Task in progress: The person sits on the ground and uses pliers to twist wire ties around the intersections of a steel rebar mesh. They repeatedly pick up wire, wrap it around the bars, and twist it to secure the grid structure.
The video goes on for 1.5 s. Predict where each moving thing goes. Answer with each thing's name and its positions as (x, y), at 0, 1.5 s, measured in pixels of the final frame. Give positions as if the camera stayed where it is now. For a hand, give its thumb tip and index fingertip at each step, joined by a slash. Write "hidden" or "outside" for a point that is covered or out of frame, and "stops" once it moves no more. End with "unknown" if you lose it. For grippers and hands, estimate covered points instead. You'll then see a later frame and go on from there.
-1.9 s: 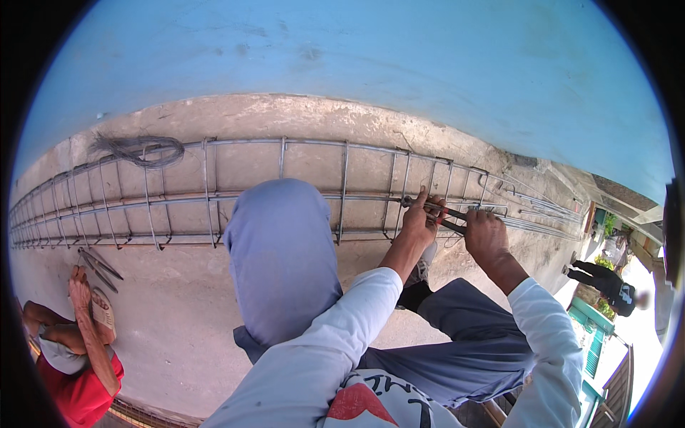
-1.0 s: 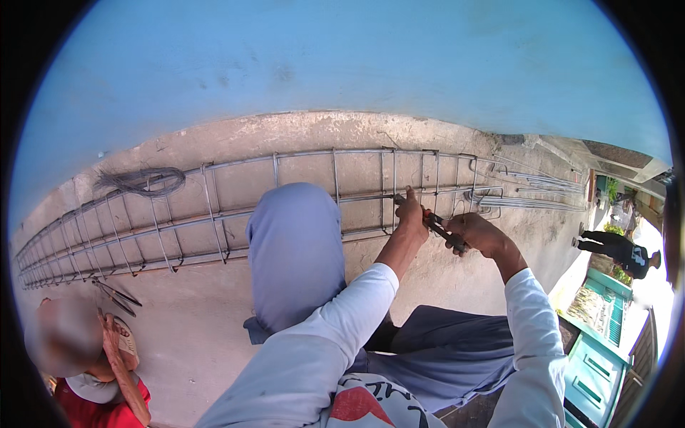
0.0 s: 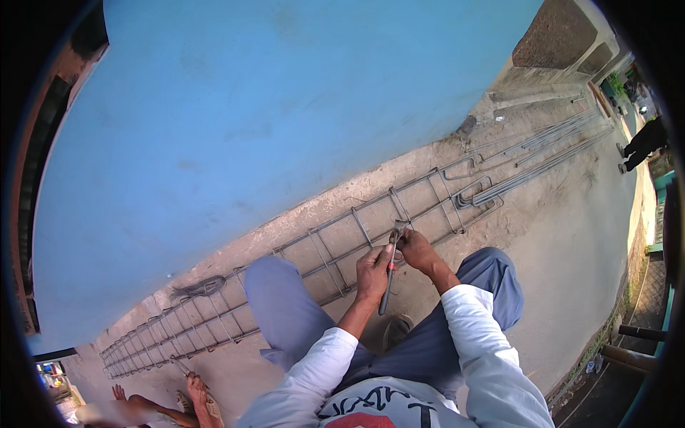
left hand: (388, 244)/(392, 247) (378, 260)/(381, 259)
right hand: (394, 239)/(394, 242) (386, 198)/(372, 202)

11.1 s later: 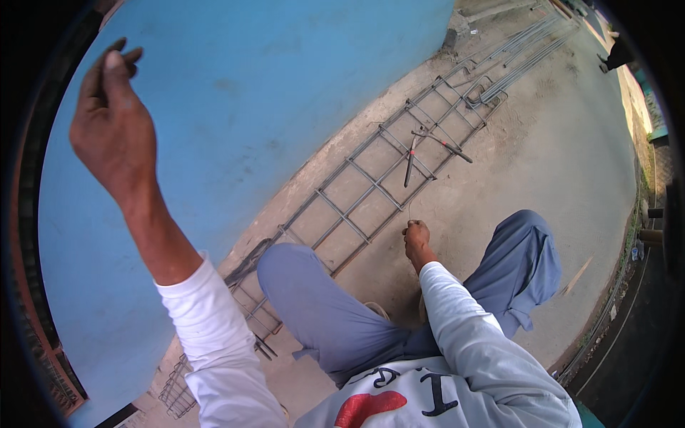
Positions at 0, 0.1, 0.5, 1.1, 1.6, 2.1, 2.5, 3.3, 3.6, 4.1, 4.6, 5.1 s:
piece of thin tie wire: (410, 216) (409, 215) (411, 214) (407, 200) (413, 198) (415, 197) (418, 201) (402, 204) (393, 205) (397, 205) (399, 208) (388, 212)
left hand: (122, 51)/(125, 45) (264, 115)/(262, 121) (391, 199)/(392, 207) (387, 198)/(386, 207) (389, 200)/(379, 196) (386, 194)/(381, 195) (392, 204)/(389, 202) (394, 214)/(388, 209) (392, 211)/(383, 205) (389, 202)/(388, 198) (394, 211)/(393, 201) (396, 212)/(392, 201)
right hand: (410, 221)/(407, 221) (406, 221)/(404, 221) (404, 226)/(402, 227) (398, 204)/(395, 203) (396, 209)/(390, 207) (393, 208)/(388, 206) (392, 208)/(389, 207) (395, 206)/(399, 208) (393, 206)/(399, 208) (397, 206)/(402, 206) (398, 211)/(399, 206) (409, 219)/(410, 218)

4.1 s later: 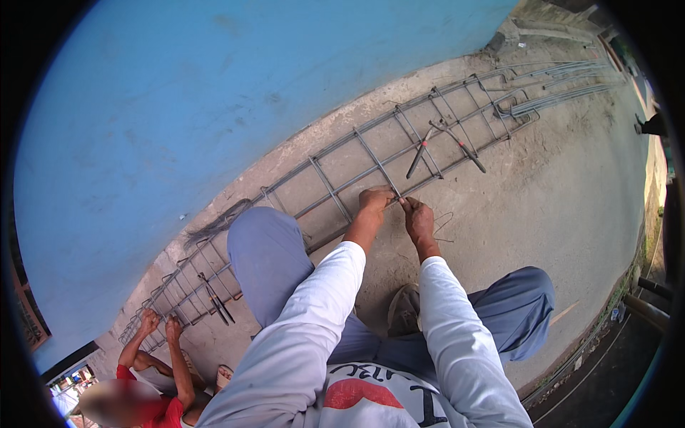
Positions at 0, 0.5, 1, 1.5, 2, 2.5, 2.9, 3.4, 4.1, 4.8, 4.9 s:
pliers with red and black handles: (439, 136) (439, 136) (439, 136) (439, 136) (444, 141) (455, 144) (425, 147) (440, 197) (436, 206) stops
piece of thin tie wire: (401, 200) (403, 204) (389, 205) (374, 200) (391, 208) (385, 231) (385, 231) (420, 227) (417, 227) stops
left hand: (394, 193)/(393, 188) (396, 204)/(398, 193) (398, 205)/(397, 193) (403, 203)/(397, 192) (406, 206)/(402, 193) (398, 155)/(390, 144) (409, 142)/(431, 150) (421, 213)/(429, 211) stops
right hand: (401, 199)/(405, 201) (400, 204)/(403, 199) (409, 217)/(410, 215) (415, 189)/(417, 189) (429, 159)/(434, 169) (455, 158)/(461, 173) (424, 175)/(428, 181) (463, 205)/(440, 191) (447, 213)/(432, 204) (447, 217)/(428, 202) (448, 219)/(438, 205)

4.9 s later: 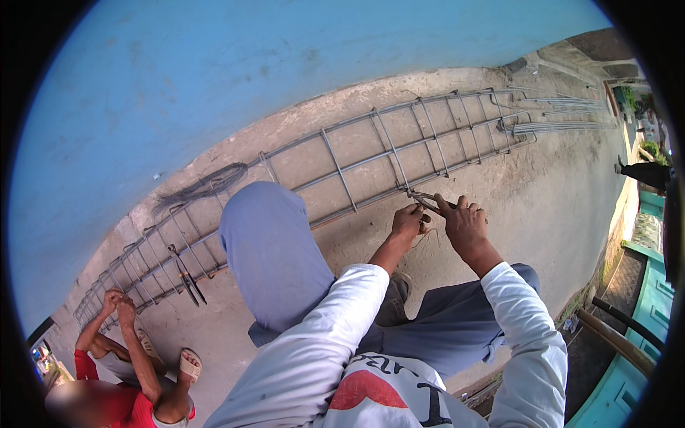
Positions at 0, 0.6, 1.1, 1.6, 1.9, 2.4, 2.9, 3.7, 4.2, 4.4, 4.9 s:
pliers with red and black handles: (437, 203) (429, 221) (438, 221) (428, 222) (434, 225) (439, 223) (438, 228) (432, 226) (437, 213) (434, 214) (432, 242)
piece of thin tie wire: (427, 221) (449, 203) (453, 209) (444, 218) (439, 224) (430, 233) (450, 212) (417, 217) (395, 228) (409, 225) (458, 215)
left hand: (422, 207)/(429, 210) (425, 188)/(430, 191) (432, 192)/(432, 195) (430, 193)/(428, 198) (433, 195)/(435, 199) (442, 200)/(441, 210) (428, 194)/(436, 200) (425, 201)/(408, 210) (413, 207)/(409, 210) (383, 202)/(379, 207) (444, 206)/(447, 218)
right hand: (452, 217)/(443, 201) (427, 237)/(422, 245) (445, 240)/(453, 223) (423, 245)/(426, 251) (435, 250)/(442, 251) (444, 248)/(452, 245) (437, 252)/(447, 248) (441, 241)/(426, 244) (435, 243)/(433, 237) (434, 235)/(430, 239) (453, 199)/(441, 199)

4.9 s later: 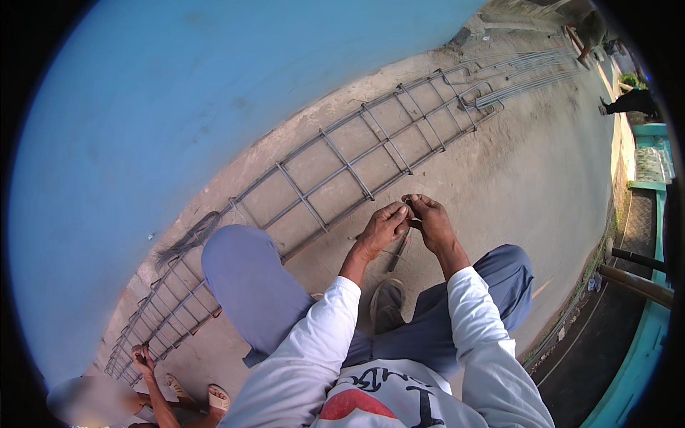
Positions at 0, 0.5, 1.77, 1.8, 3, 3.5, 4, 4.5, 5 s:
pliers with red and black handles: (404, 244) (404, 244) (393, 177) (396, 179) (373, 188) (372, 183) (381, 182) (419, 169) (411, 160)
piece of thin tie wire: (408, 215) (404, 212) (373, 160) (373, 160) (347, 165) (347, 170) (345, 164) (332, 179) (355, 192)
left hand: (405, 206)/(412, 218) (400, 212)/(399, 210) (368, 151)/(380, 161) (366, 149)/(379, 159) (334, 161)/(344, 180) (341, 162)/(348, 183) (341, 167)/(336, 172) (338, 155)/(346, 166) (367, 165)/(373, 181)
right hand: (416, 196)/(405, 198) (408, 200)/(408, 205) (389, 171)/(387, 163) (392, 170)/(388, 161) (367, 208)/(366, 169) (371, 203)/(371, 165) (383, 203)/(377, 180) (412, 172)/(412, 161) (401, 153)/(398, 154)

